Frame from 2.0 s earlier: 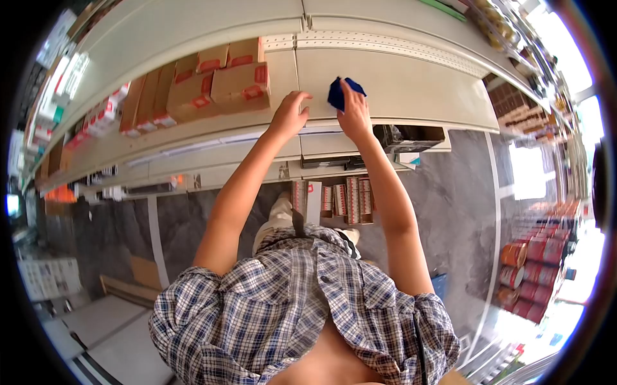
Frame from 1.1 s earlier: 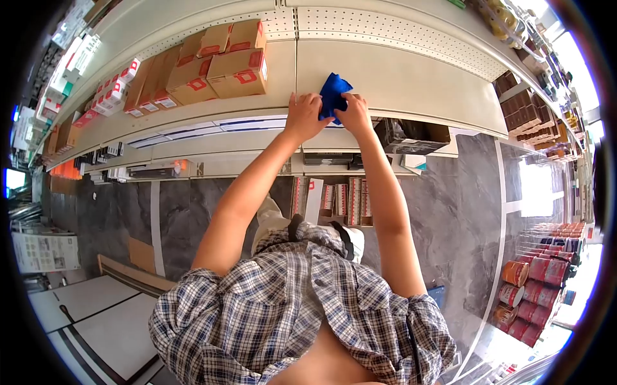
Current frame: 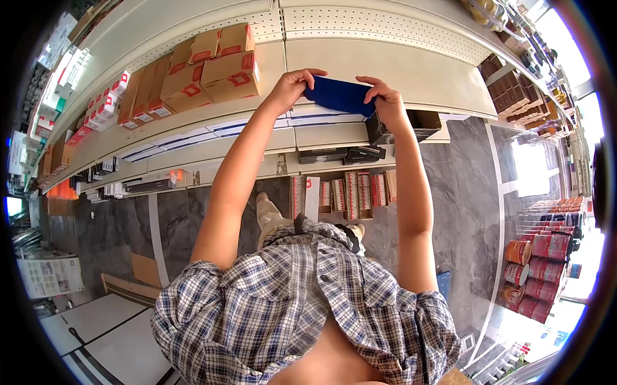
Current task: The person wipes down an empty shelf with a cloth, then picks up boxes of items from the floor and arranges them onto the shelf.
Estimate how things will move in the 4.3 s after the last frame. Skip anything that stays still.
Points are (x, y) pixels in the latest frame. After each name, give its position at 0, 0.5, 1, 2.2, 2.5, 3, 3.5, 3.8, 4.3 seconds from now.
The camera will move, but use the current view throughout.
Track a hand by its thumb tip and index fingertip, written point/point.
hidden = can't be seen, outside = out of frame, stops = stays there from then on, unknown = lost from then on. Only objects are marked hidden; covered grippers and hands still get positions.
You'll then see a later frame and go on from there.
blue cloth: (339, 95) (341, 97) (323, 93) (301, 69) (347, 49) (352, 41) (353, 46) (335, 56) (367, 67)
left hand: (308, 85)/(310, 88) (331, 96)/(334, 89) (311, 86)/(319, 86) (277, 90)/(284, 77) stops
right hand: (376, 103)/(364, 100) (354, 98)/(359, 82) (331, 104)/(328, 83) (286, 85)/(283, 71) (333, 56)/(334, 44) (339, 45)/(343, 36) (339, 56)/(337, 50) (320, 64)/(319, 59) (348, 70)/(350, 61)

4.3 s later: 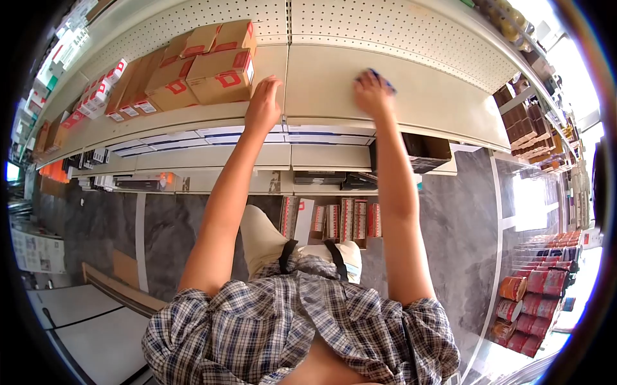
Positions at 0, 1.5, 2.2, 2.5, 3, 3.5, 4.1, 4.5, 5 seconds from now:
blue cloth: (379, 82) (358, 109) (437, 122) (430, 115) (457, 114) (457, 104) (444, 84) (417, 65) (406, 86)
left hand: (270, 98)/(280, 83) (264, 99)/(274, 87) (366, 102)/(377, 93) (360, 99)/(369, 88) stops
right hand: (357, 83)/(359, 74) (347, 130)/(340, 107) (419, 139)/(427, 118) (409, 128)/(415, 111) (438, 115)/(443, 103) (443, 101)/(446, 93) (429, 80)/(434, 74) (401, 67)/(403, 59) (392, 100)/(389, 85)

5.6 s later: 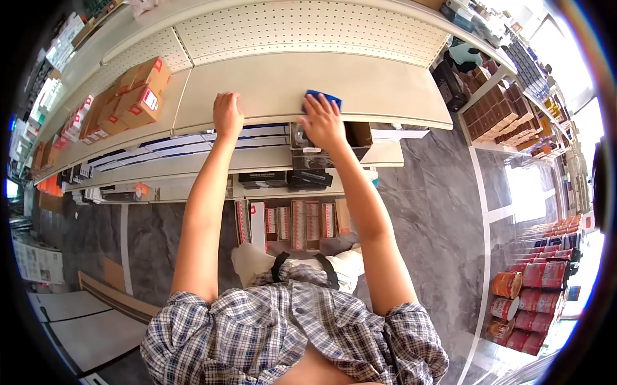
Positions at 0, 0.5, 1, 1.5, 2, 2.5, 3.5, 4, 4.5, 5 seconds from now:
blue cloth: (323, 101) (398, 112) (404, 114) (351, 97) (349, 81) (392, 75) (416, 90) (411, 107) (412, 110) (438, 89)
left hand: (235, 105)/(239, 96) (296, 102)/(300, 95) (308, 94)/(306, 88) (303, 98)/(304, 90) (304, 98)/(305, 91) (304, 96)/(305, 90) (307, 97)/(311, 91) (375, 102)/(380, 96) (365, 103)/(368, 97) (364, 102)/(370, 94)
right hand: (301, 118)/(308, 100) (373, 117)/(388, 105) (384, 123)/(395, 109) (329, 110)/(334, 95) (325, 92)/(332, 75) (370, 75)/(378, 66) (403, 94)/(405, 85) (392, 121)/(397, 104) (392, 121)/(402, 105) (422, 87)/(429, 81)

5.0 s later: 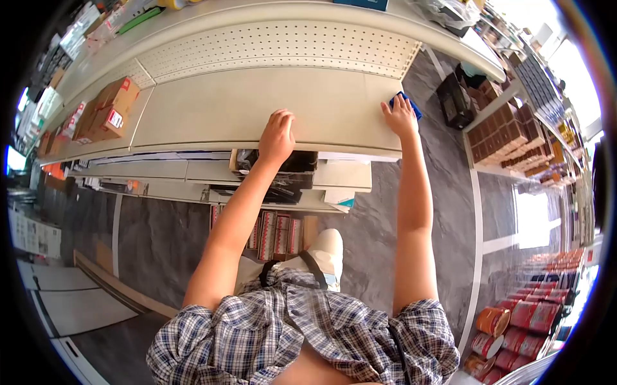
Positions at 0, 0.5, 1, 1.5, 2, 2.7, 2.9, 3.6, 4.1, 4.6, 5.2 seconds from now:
blue cloth: (406, 106) (340, 85) (312, 84) (392, 106) (270, 129) (293, 145) (210, 211) (211, 253) (193, 239) (160, 245) (176, 261)
left hand: (286, 127)/(291, 118) (288, 127)/(294, 116) (287, 126)/(293, 118) (262, 148)/(271, 139) (224, 156)/(228, 144) (176, 184)/(175, 173) (156, 196)/(154, 188) (148, 218)/(150, 214) (165, 228)/(168, 225) (137, 217)/(140, 211) (136, 222)/(138, 216)
right hand: (382, 104)/(397, 95) (319, 99)/(328, 82) (290, 100)/(294, 86) (368, 109)/(375, 97) (257, 147)/(252, 129) (282, 161)/(276, 144) (221, 208)/(211, 197) (215, 236)/(219, 238) (193, 234)/(195, 225) (164, 238)/(168, 229) (180, 249)/(182, 245)

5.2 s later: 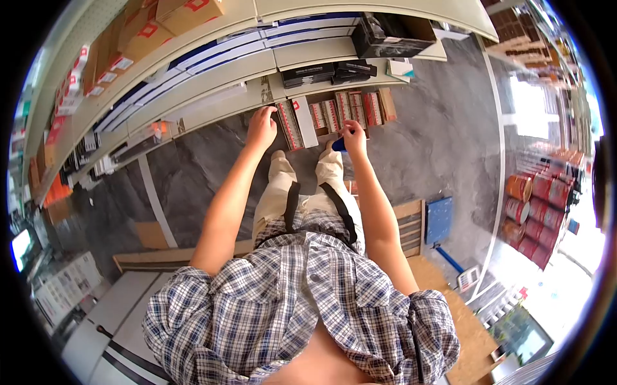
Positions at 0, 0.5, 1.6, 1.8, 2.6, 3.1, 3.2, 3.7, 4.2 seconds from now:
blue cloth: (339, 144) (323, 151) (305, 147) (300, 145) (307, 142) (315, 149) (317, 152) (343, 179) (319, 41)
long open red box of small packs: (289, 125) (289, 125) (289, 125) (289, 125) (288, 125) (287, 136) (290, 137) (328, 118) (278, 12)
left hand: (270, 119)/(274, 109) (250, 132)/(254, 126) (279, 133)/(276, 128) (287, 133)/(282, 131) (284, 137)/(282, 134) (283, 149)/(279, 142) (283, 152)/(279, 145) (295, 141)/(299, 124) (250, 29)/(247, 25)
right hand: (344, 126)/(344, 121) (329, 132)/(328, 129) (307, 135)/(305, 130) (300, 133)/(301, 130) (296, 132)/(296, 134) (298, 145)/(299, 146) (299, 147)/(301, 148) (348, 140)/(349, 144) (300, 5)/(307, 10)

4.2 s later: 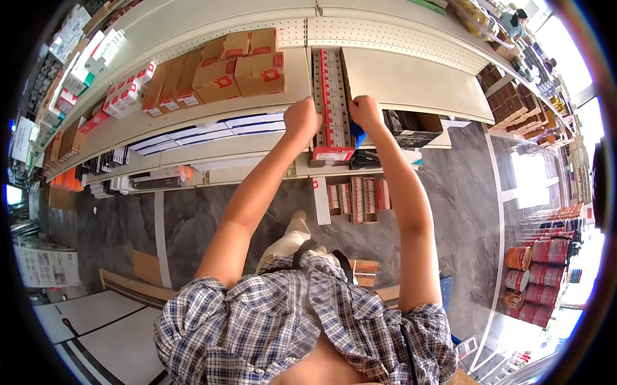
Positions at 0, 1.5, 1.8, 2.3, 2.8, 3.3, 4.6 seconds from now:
blue cloth: (358, 133) (352, 143) (364, 192) (364, 230) (338, 221) (321, 213) (315, 216)
long open red box of small packs: (332, 104) (330, 78) (331, 92) stops
left hand: (313, 114)/(311, 110) (315, 115)/(316, 94) (330, 159)/(337, 147) (335, 198)/(339, 190) (323, 204)/(323, 194) (318, 202)/(311, 200) (316, 203)/(311, 204)
right hand: (349, 102)/(352, 107) (346, 120)/(355, 109) (363, 177)/(367, 169) (370, 217)/(370, 211) (343, 213)/(344, 208) (324, 205)/(329, 201) (317, 206)/(324, 201)

